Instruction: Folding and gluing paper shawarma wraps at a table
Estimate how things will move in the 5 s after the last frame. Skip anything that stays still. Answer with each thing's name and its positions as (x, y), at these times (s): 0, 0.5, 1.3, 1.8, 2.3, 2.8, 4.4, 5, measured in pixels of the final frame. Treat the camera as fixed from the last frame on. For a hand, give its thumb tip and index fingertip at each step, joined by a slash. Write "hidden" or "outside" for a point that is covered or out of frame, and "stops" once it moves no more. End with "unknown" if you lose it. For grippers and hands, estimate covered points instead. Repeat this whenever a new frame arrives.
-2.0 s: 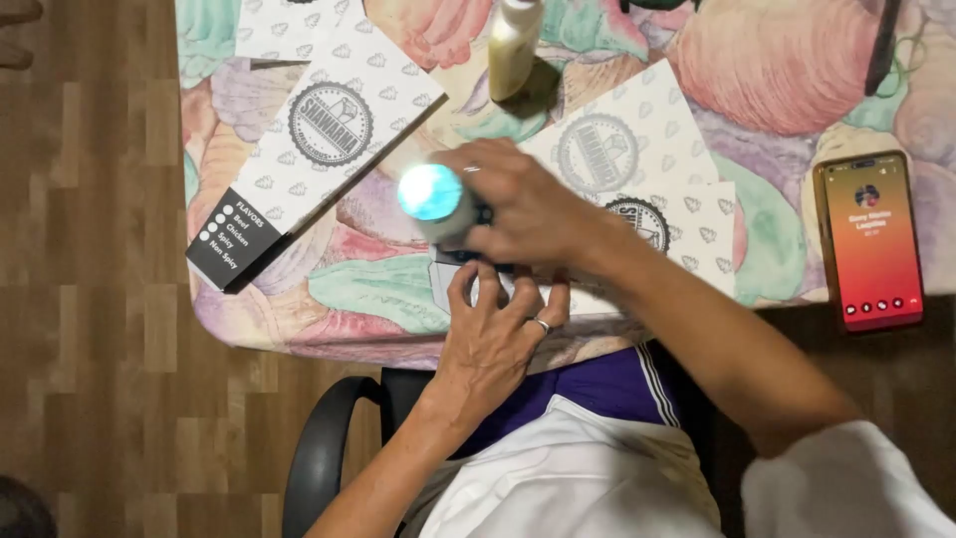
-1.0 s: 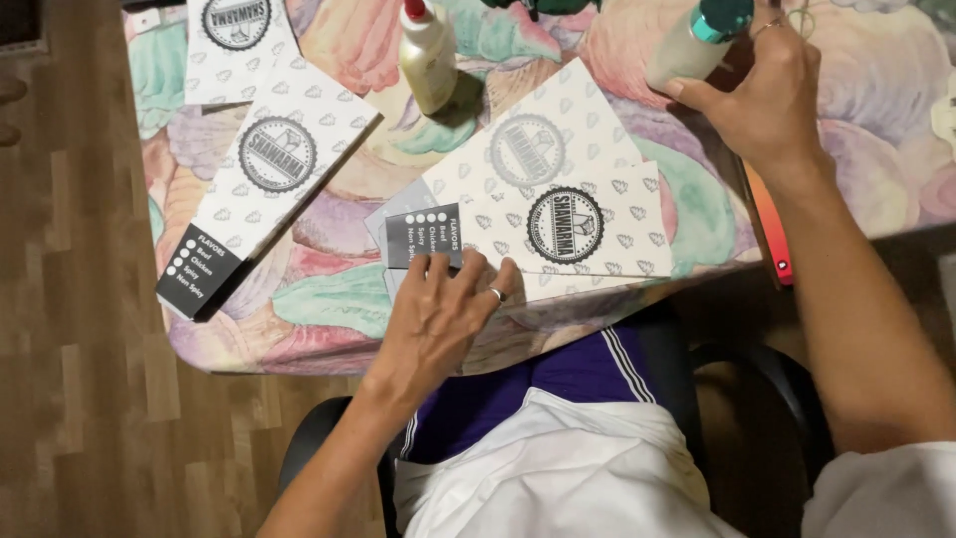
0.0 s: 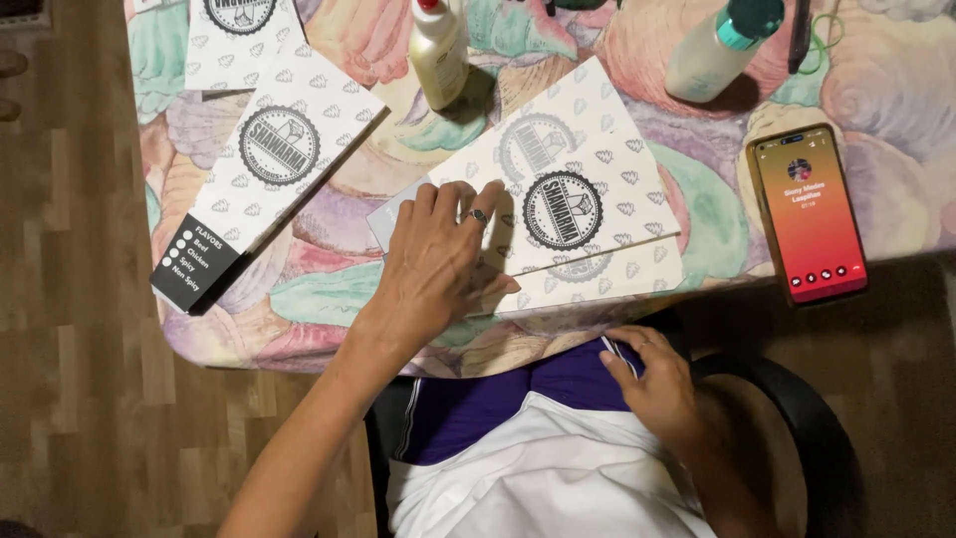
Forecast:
thin stack of folded shawarma wraps: (533, 218) (540, 208) (560, 242) (595, 321) (625, 390) (607, 359) (600, 432) (603, 417)
folded paper shawarma wrap: hidden hidden hidden (521, 194) (553, 229) (568, 244) stops
folded paper shawarma wrap: hidden hidden hidden hidden hidden hidden (561, 235) (518, 200)
left hand: (513, 285)/(494, 191) (498, 237)/(496, 235) (528, 256)/(505, 264) (453, 137)/(443, 147) (507, 262)/(518, 261) (590, 371)/(575, 350) (516, 190)/(514, 196) (525, 255)/(496, 253)
right hand: (608, 353)/(609, 332) (641, 365)/(632, 336) (603, 250)/(570, 254) unknown

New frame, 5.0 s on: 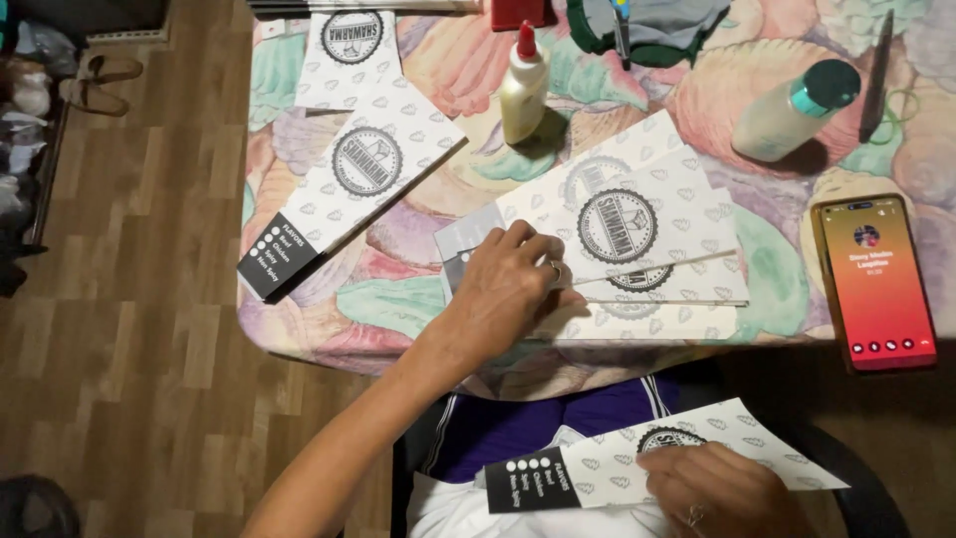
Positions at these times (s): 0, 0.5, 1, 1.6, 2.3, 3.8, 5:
thin stack of folded shawarma wraps: (642, 460) (642, 397) (651, 390) (641, 395) (638, 491) (650, 503) (631, 481)
left hand: (580, 290)/(551, 285) (624, 413)/(586, 420) (628, 403)/(609, 407) (635, 410)/(616, 404) (578, 251)/(569, 251) (573, 204)/(554, 212) (567, 310)/(616, 212)
right hand: (667, 493)/(661, 500) (660, 409)/(659, 411) (686, 398)/(661, 397) (658, 401)/(659, 385) outside/(626, 524) outside (652, 521)/(630, 496)

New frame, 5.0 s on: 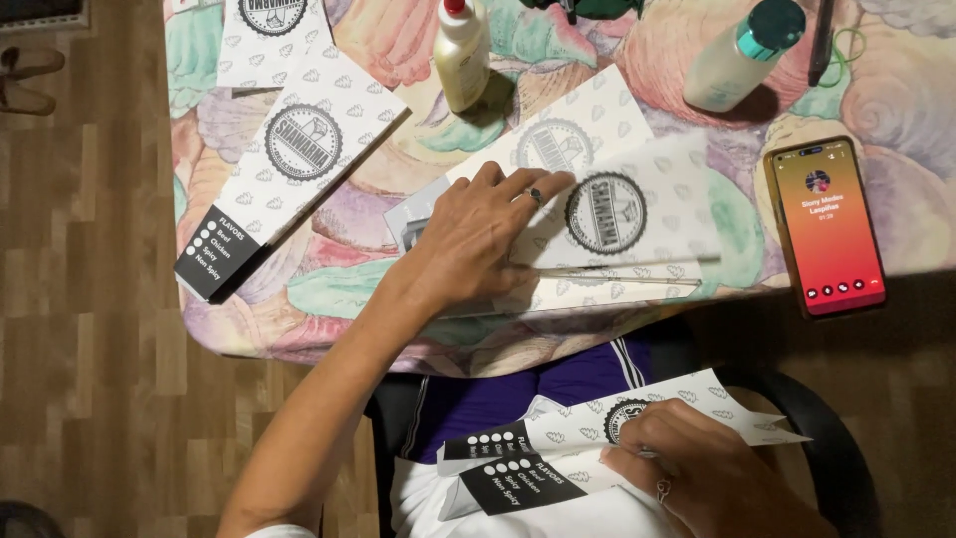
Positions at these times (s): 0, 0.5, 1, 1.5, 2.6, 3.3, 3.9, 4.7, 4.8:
thin stack of folded shawarma wraps: (600, 445) (600, 420) (626, 387) (631, 356) (644, 381) (638, 385) (625, 393) (601, 452) (617, 457)
folded paper shawarma wrap: (575, 218) (577, 222) (577, 233) (576, 232) (581, 242) stops
left hand: (529, 280)/(569, 174) (534, 295)/(567, 173) (564, 271)/(575, 198) (565, 271)/(574, 197) (616, 418)/(581, 381) (594, 356)/(554, 372) (590, 374)/(554, 392) (506, 190)/(505, 191) (508, 215)/(515, 212)
right hand: (623, 482)/(600, 460) (649, 438)/(616, 430) (660, 368)/(646, 323) (678, 356)/(661, 247) (665, 399)/(659, 405) (682, 419)/(665, 414) (678, 398)/(640, 408) (614, 532)/(607, 526) (626, 532)/(627, 521)

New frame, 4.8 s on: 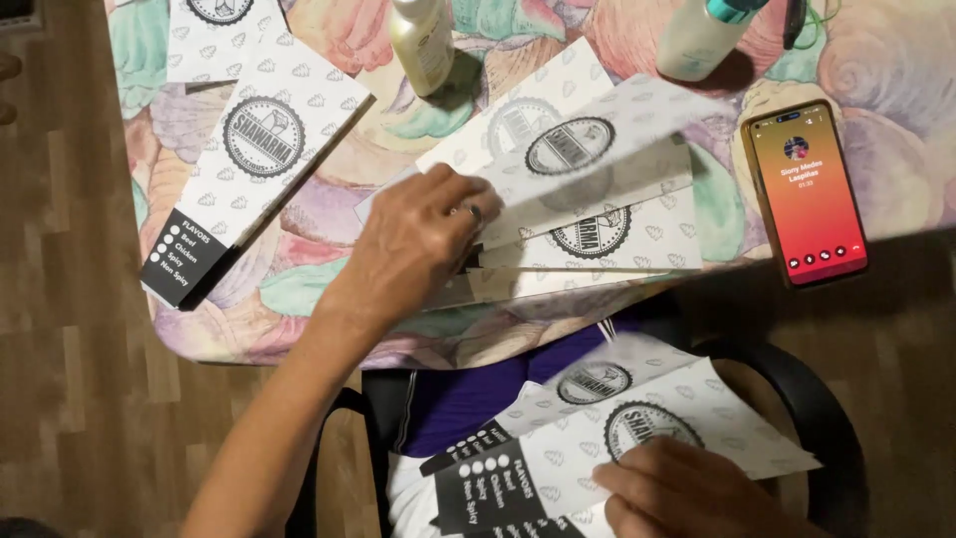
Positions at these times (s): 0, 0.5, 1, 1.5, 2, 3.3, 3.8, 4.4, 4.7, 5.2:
thin stack of folded shawarma wraps: (605, 445) (595, 379) (605, 362) (657, 423) (627, 372) (583, 351) (580, 355) (621, 466) (638, 453) (580, 213)
folded paper shawarma wrap: (541, 164) (552, 215) (552, 215) (552, 215) hidden hidden hidden hidden hidden hidden
folded paper shawarma wrap: hidden hidden hidden (598, 200) (565, 213) (563, 212) (563, 212) (563, 212) hidden hidden
left hand: (482, 205)/(488, 201) (575, 361)/(563, 337) (526, 365)/(522, 382) (495, 205)/(501, 206) (524, 260)/(507, 230) (569, 345)/(541, 357) (543, 351)/(532, 361) (476, 179)/(467, 177) (481, 226)/(487, 223) (373, 174)/(377, 166)
right hand: (616, 521)/(617, 509) (627, 396)/(609, 395) (665, 398)/(620, 384) (669, 487)/(662, 467) (639, 397)/(615, 390) (605, 337)/(599, 339) (595, 352)/(590, 354) outside/(591, 523) (668, 485)/(651, 464) (580, 183)/(582, 214)

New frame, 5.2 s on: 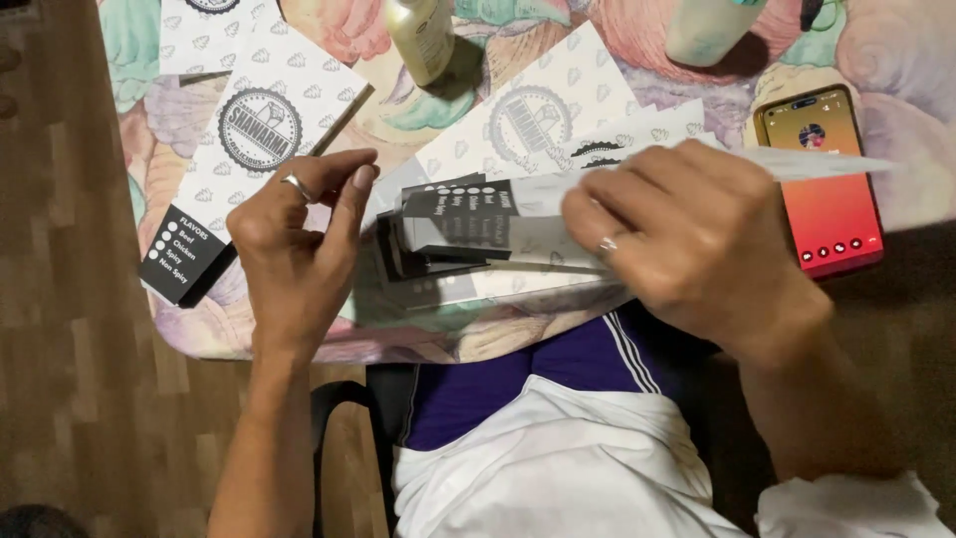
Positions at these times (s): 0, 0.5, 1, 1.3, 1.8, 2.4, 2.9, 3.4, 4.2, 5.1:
thin stack of folded shawarma wraps: (583, 209) (550, 211) (553, 209) (552, 208) (538, 215) (545, 215) (551, 213) (550, 228) (582, 107) (554, 228)
left hand: (367, 170)/(372, 162) (492, 274)/(474, 183) (484, 276)/(480, 163) (488, 278)/(480, 160) (514, 232)/(499, 158) (511, 233)/(491, 162) (448, 245)/(395, 173) (547, 341)/(542, 311) (534, 221)/(432, 105) (610, 356)/(555, 367)
right hand: (582, 178)/(584, 210) (581, 274)/(552, 179) (612, 265)/(557, 147) (607, 261)/(556, 145) (541, 249)/(540, 151) (556, 244)/(583, 137) (575, 252)/(628, 124) (589, 204)/(571, 159) (579, 187)/(622, 122) (604, 203)/(583, 174)

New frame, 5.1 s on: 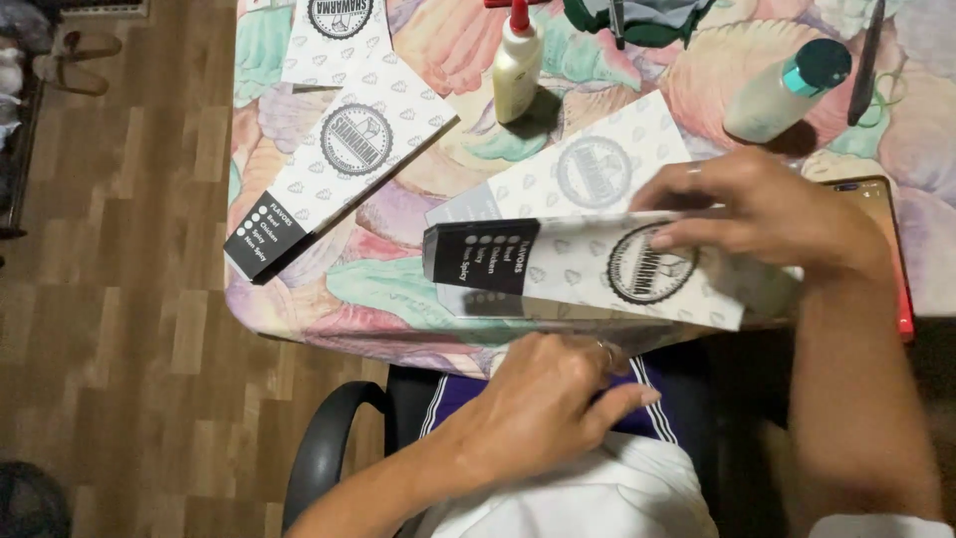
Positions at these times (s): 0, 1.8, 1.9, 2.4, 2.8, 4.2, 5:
thick stack of folded shawarma wraps: (338, 163) (338, 163) (338, 163) (338, 163) (345, 170) (443, 291) (673, 171)
thin stack of folded shawarma wraps: (605, 263) (539, 239) (468, 194) (325, 150) (333, 157) (443, 279) (676, 172)
left hand: (653, 381)/(596, 388) (471, 260)/(483, 225) (374, 238)/(384, 212) (258, 178)/(260, 174) (268, 181)/(271, 176) (390, 286)/(390, 264) (610, 224)/(579, 104)
right hand: (655, 247)/(638, 218) (759, 247)/(754, 177) (770, 233)/(754, 172) (736, 300)/(702, 207) (708, 267)/(698, 217) (593, 351)/(661, 262) (615, 222)/(639, 186)

